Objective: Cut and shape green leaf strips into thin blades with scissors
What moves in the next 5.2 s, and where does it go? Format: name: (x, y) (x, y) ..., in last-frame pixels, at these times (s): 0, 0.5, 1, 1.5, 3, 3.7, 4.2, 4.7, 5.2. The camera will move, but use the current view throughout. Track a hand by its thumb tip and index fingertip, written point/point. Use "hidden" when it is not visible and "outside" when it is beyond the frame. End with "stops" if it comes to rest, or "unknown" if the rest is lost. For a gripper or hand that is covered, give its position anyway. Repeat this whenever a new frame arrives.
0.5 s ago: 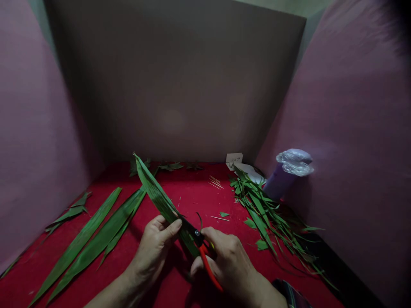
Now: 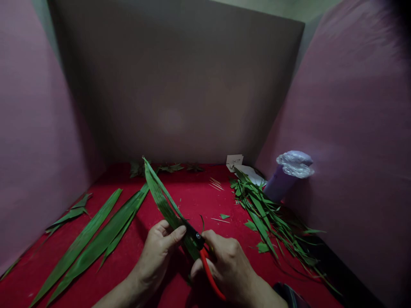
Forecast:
long split green leaf: (175, 222) (177, 225) (177, 226) (179, 229) (181, 235) (183, 237) (185, 240) (189, 245) (183, 239)
left hand: (188, 227)/(189, 226) (179, 217)/(179, 215) (177, 214)/(176, 213) (181, 220)/(178, 217) (184, 222)/(184, 220) (186, 225)/(187, 220) (189, 227)/(189, 223) (193, 235)/(193, 228) (181, 219)/(180, 216)
right hand: (191, 263)/(204, 252) (194, 259)/(202, 253) (198, 261)/(201, 253) (188, 278)/(202, 249) (191, 267)/(200, 251) (190, 274)/(201, 250) (189, 271)/(204, 252) (190, 266)/(202, 250) (189, 271)/(201, 252)

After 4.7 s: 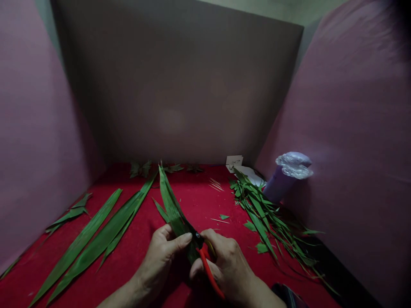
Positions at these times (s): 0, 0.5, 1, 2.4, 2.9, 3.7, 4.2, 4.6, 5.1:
long split green leaf: (188, 246) (183, 239) (184, 240) (186, 249) (186, 251) (186, 252) stops
left hand: (192, 235)/(193, 229) (180, 219)/(180, 217) (182, 219)/(182, 220) (179, 219)/(177, 215) (176, 216)/(173, 213) (178, 217)/(173, 214) (178, 215)/(173, 217) (180, 216)/(175, 215) (179, 217)/(178, 221)

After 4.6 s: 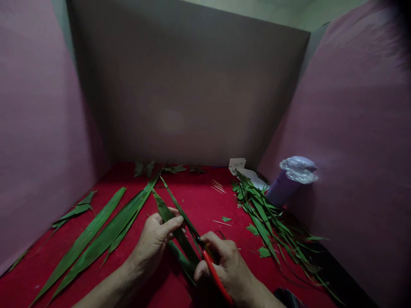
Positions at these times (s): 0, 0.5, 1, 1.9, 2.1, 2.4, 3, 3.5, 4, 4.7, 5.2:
long split green leaf: (189, 252) (188, 255) (188, 255) (188, 254) (187, 252) (186, 253) (187, 253) (188, 253) (187, 254) (188, 258) (185, 262)
left hand: (183, 216)/(179, 215) (183, 217)/(181, 221) (182, 215)/(179, 217) (180, 215)/(179, 218) (181, 215)/(179, 218) (180, 216)/(177, 221) (180, 215)/(179, 219) (186, 218)/(184, 224) stops

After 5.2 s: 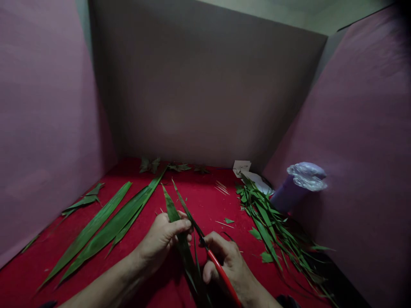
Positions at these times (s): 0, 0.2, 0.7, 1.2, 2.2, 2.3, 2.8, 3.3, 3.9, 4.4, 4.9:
left hand: (192, 221)/(188, 223) (192, 220)/(189, 222) (190, 218)/(186, 219) (188, 213)/(184, 220) (186, 212)/(182, 215) (187, 211)/(183, 215) (184, 210)/(182, 214) (183, 208)/(181, 212) (187, 212)/(185, 215) (186, 211)/(184, 214) (184, 208)/(182, 212)
right hand: (205, 272)/(205, 256) (203, 269)/(204, 260) (202, 263)/(203, 258) (203, 269)/(203, 259) (201, 267)/(203, 255) (201, 266)/(204, 254) (206, 271)/(204, 257) (200, 271)/(204, 261) (200, 270)/(201, 251) (196, 275)/(201, 247) (193, 268)/(197, 248)

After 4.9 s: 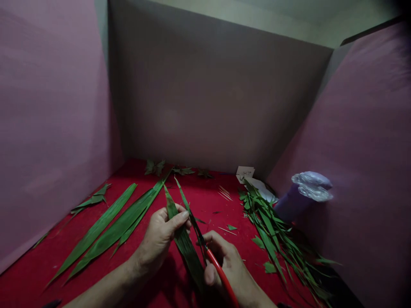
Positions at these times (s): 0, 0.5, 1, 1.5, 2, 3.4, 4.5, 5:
red and yellow handled scissors: (207, 249) (207, 249) (206, 249) (207, 252) (207, 252) (205, 256) (204, 257) (204, 259)
long split green leaf: (191, 257) (189, 256) (190, 258) (189, 260) (189, 262) (188, 268) (188, 272) (187, 273)
left hand: (189, 211)/(186, 215) (192, 216)/(189, 222) (193, 218)/(190, 224) (193, 218)/(190, 225) (193, 219)/(190, 225) (192, 219)/(189, 226) (193, 219)/(189, 226) (188, 215)/(186, 222)
right hand: (196, 272)/(200, 252) (195, 266)/(200, 252) (194, 266)/(199, 253) (198, 271)/(197, 250) (195, 270)/(200, 249) (197, 266)/(195, 261) stops

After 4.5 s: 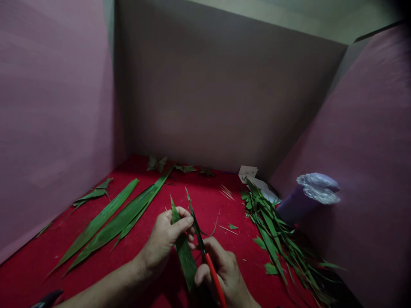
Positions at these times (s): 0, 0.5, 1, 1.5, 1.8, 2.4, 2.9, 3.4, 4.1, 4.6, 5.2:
red and yellow handled scissors: (206, 255) (206, 257) (204, 257) (204, 257) (205, 256) (206, 257) (206, 258) (211, 251) (215, 248) (217, 249) (224, 236)
long split green leaf: (189, 269) (189, 270) (188, 273) (188, 273) (188, 275) (189, 277) (188, 277) (192, 277) (204, 281) outside outside
left hand: (195, 217)/(191, 223) (191, 212)/(188, 219) (192, 211)/(186, 218) (193, 215)/(188, 222) (195, 216)/(190, 223) (197, 220)/(192, 227) (198, 221)/(193, 228) (195, 218)/(190, 225) (190, 207)/(188, 211) (199, 204)/(197, 206) (201, 218)/(198, 220)
right hand: (201, 267)/(194, 256) (199, 267)/(195, 258) (193, 268)/(198, 261) (195, 268)/(198, 257) (195, 265)/(197, 259) (194, 267)/(197, 257) (200, 266)/(197, 261) (203, 260)/(202, 255) (208, 245)/(205, 234) (208, 248)/(204, 234) (214, 239)/(215, 223)

